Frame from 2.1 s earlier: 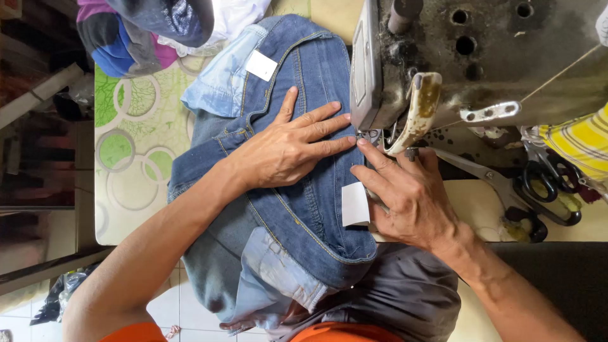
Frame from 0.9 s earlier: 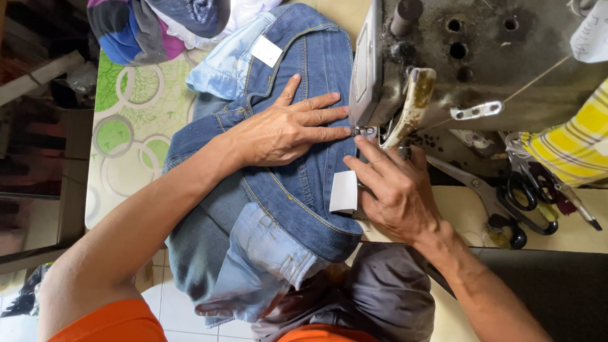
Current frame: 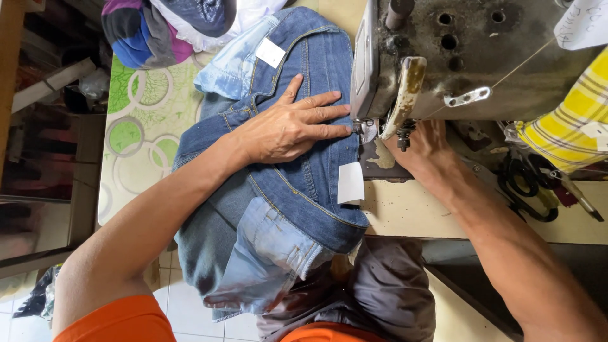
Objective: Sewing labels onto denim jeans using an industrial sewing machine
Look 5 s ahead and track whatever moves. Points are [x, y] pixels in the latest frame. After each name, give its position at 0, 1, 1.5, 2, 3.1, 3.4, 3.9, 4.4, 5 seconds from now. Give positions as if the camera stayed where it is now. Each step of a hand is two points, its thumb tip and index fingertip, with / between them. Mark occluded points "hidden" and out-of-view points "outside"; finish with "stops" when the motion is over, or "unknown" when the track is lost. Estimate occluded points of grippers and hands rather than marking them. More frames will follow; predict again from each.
blue denim jeans: [277, 169] [273, 167] [274, 166] [277, 172] [285, 180] [289, 187] [271, 182] [268, 182] [272, 176]
left hand: [315, 136]/[348, 130] [309, 136]/[347, 131] [308, 138]/[347, 131] [313, 140]/[343, 126] [338, 185]/[345, 160] [355, 176]/[352, 165] [335, 188]/[341, 152] [345, 188]/[347, 154] [349, 190]/[356, 159]

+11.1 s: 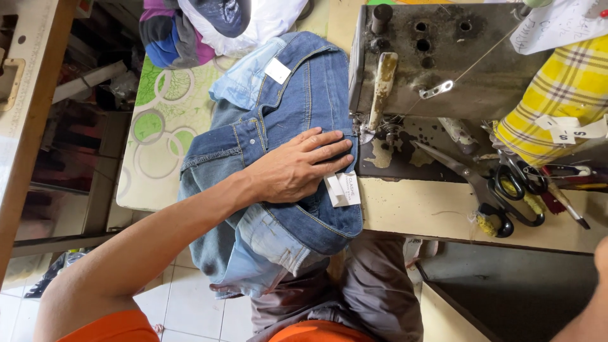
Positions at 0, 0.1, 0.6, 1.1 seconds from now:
right hand: [592, 250]/[590, 227] [583, 248]/[583, 223] [371, 123]/[383, 130] [372, 155]/[359, 146]

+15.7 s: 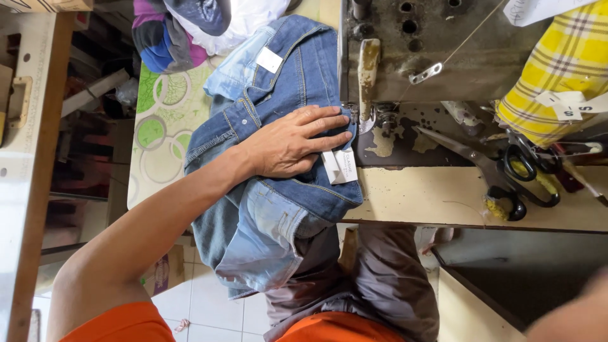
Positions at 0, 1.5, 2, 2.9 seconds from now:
right hand: [523, 314]/[512, 288] [388, 146]/[370, 141] [393, 143]/[366, 135] [373, 157]/[358, 147]

